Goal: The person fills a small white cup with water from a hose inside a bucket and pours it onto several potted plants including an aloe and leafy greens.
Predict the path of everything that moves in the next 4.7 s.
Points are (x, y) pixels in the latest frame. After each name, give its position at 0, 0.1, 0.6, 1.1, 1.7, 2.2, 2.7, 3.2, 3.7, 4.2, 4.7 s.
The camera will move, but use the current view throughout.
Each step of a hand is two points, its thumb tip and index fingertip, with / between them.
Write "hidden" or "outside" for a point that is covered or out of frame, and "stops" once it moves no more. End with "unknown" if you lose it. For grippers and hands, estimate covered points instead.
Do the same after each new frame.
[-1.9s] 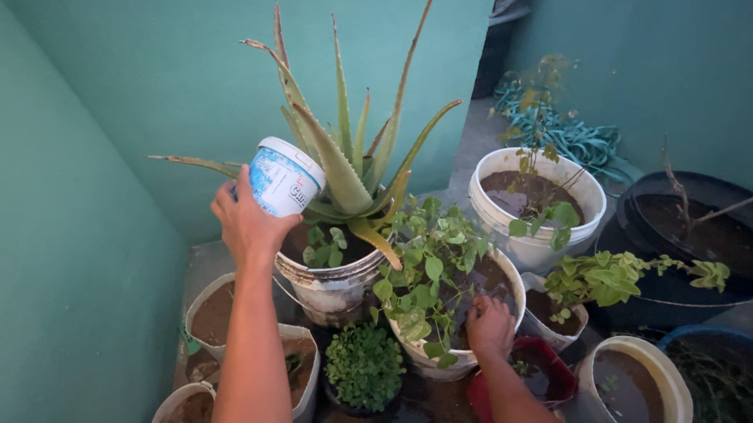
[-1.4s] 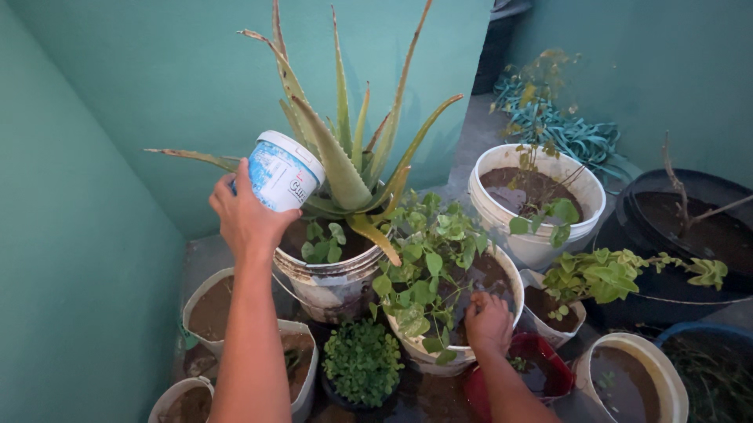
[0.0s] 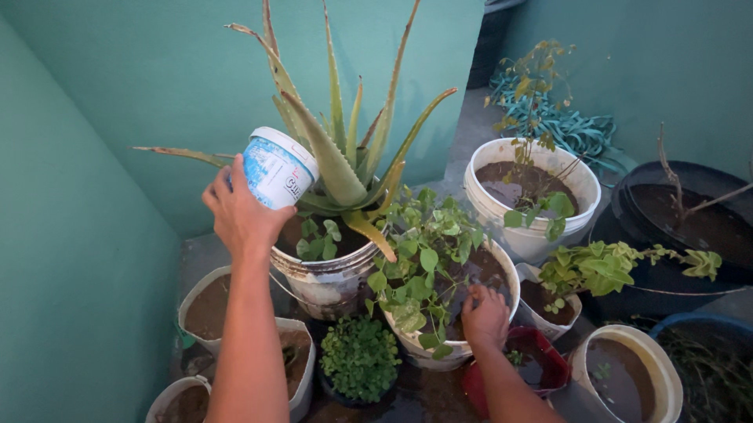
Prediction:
small white cup with blue label: (279, 169) (279, 169) (279, 170) (279, 170) (278, 172) (278, 169) (284, 183) (295, 191) (347, 228) (396, 164) (404, 149)
left hand: (292, 214)/(237, 157) (292, 215)/(237, 158) (291, 216)/(236, 159) (291, 217)/(237, 159) (291, 218)/(237, 159) (290, 217)/(236, 157) (288, 226)/(243, 153) (295, 223)/(266, 166) (319, 247)/(333, 224) (397, 189)/(393, 177) (402, 170)/(410, 168)

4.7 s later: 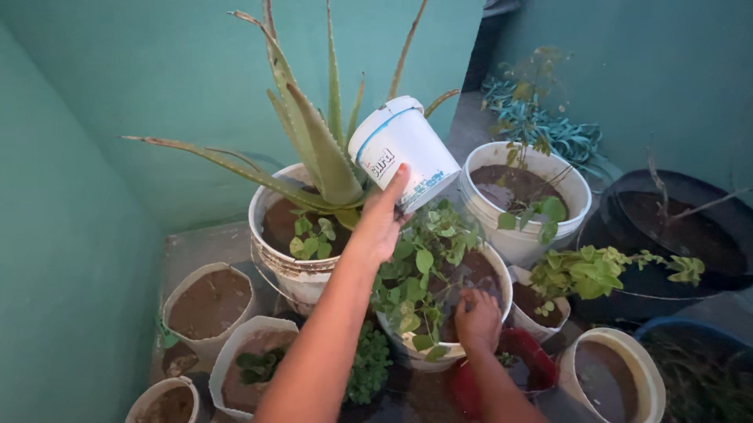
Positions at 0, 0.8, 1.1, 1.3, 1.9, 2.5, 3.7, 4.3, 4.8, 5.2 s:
small white cup with blue label: (404, 153) (390, 152) (461, 174) (643, 313) outside outside outside outside outside outside
left hand: (402, 173)/(409, 171) (380, 159)/(401, 160) (466, 202)/(455, 192) (634, 367)/(590, 277) outside outside outside outside outside outside
right hand: (463, 300)/(464, 295) (551, 361)/(548, 339) outside/(677, 410) outside outside outside outside outside outside outside

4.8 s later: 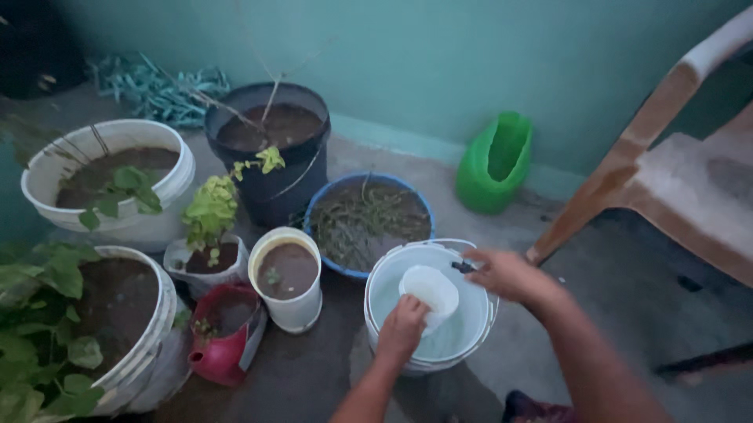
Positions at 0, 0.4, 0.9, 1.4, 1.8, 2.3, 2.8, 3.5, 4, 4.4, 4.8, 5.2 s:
right hand: (468, 280)/(461, 258) (488, 279)/(484, 258) (473, 294)/(463, 250) (481, 289)/(460, 271) (475, 295)/(459, 264) (469, 297)/(459, 263) stops

